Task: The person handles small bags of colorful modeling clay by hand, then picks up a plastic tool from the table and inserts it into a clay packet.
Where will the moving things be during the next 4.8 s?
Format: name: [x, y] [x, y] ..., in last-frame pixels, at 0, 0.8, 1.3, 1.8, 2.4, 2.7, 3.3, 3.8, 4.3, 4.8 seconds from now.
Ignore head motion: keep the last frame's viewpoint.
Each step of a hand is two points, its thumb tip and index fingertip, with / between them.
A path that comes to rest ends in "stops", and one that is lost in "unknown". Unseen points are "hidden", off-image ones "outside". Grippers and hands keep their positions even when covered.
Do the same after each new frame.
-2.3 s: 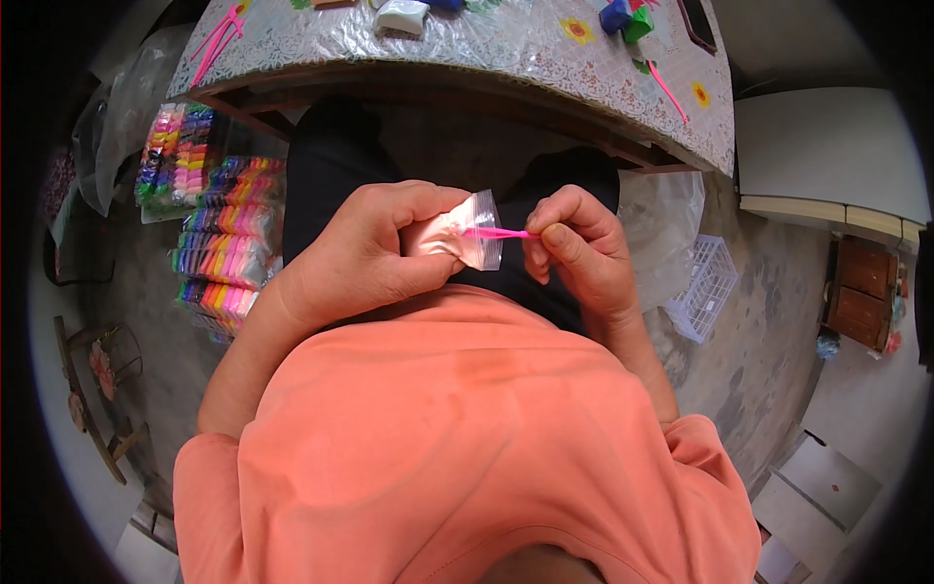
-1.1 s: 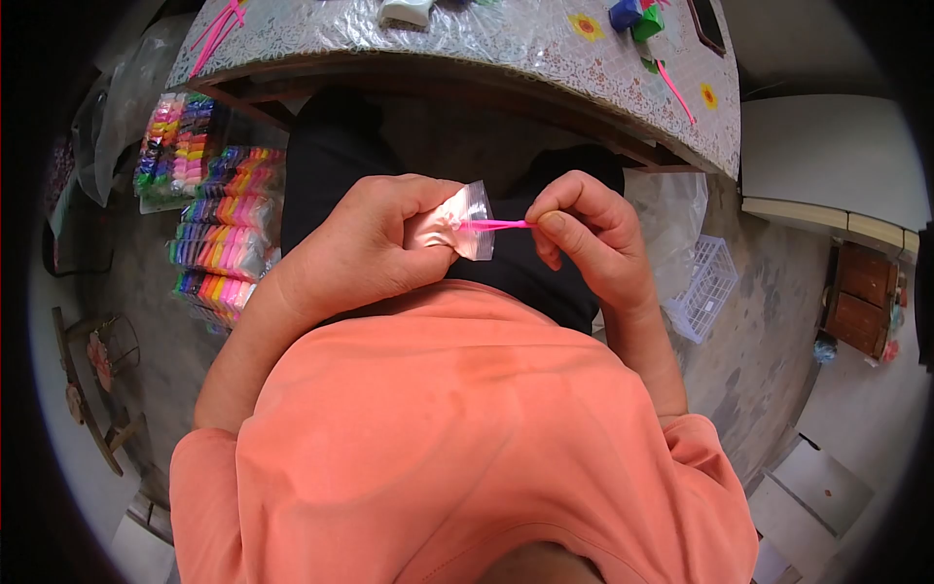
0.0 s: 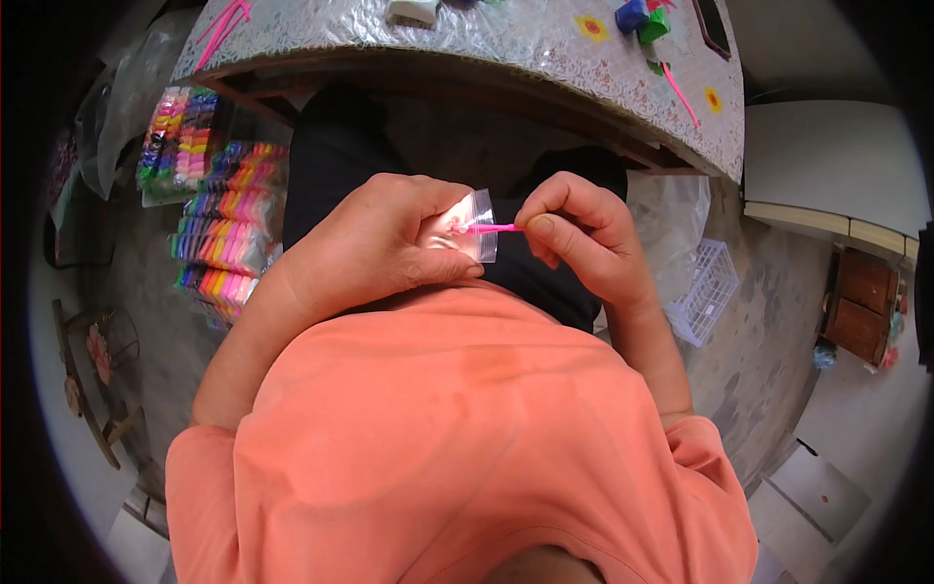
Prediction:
pink plastic sculpting tool: [498, 228] [495, 240] [498, 242] [498, 243] [500, 242] [502, 242] [507, 241] [513, 237] stops
left hand: [459, 268]/[460, 230] [455, 283]/[472, 224] [458, 287]/[480, 224] [457, 288]/[482, 224] [459, 289]/[484, 224] [461, 289]/[486, 228] [462, 285]/[486, 224] [456, 272]/[481, 214] stops

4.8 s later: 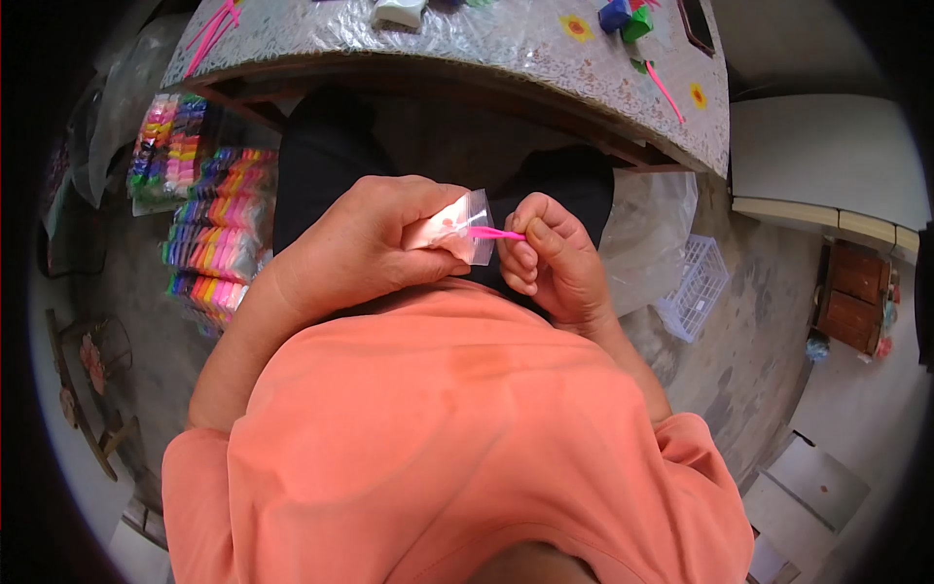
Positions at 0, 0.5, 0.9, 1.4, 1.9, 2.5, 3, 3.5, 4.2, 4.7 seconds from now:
small clear bag of pale pink clay: [450, 229] [442, 222] [433, 201] [433, 208] [436, 212] [439, 217] [444, 228] [441, 240] [446, 234] [443, 233]
pink plastic sculpting tool: [502, 234] [550, 214] [538, 209] [530, 208] [515, 212] [501, 224] [486, 234] [469, 245] [479, 236] [472, 234]
left hand: [446, 269]/[470, 207] [441, 263]/[460, 202] [439, 232]/[434, 200] [431, 242]/[450, 185] [432, 241]/[453, 185] [434, 246]/[456, 190] [434, 256]/[460, 206] [427, 272]/[451, 229] [429, 265]/[446, 232] [427, 260]/[442, 237]
right hand: [539, 218]/[524, 230] [583, 204]/[563, 213] [580, 207]/[566, 212] [575, 213]/[568, 213] [561, 216]/[555, 216] [546, 230]/[540, 227] [527, 231]/[520, 231] [507, 237]/[499, 240] [516, 223]/[504, 226] [508, 233]/[501, 230]

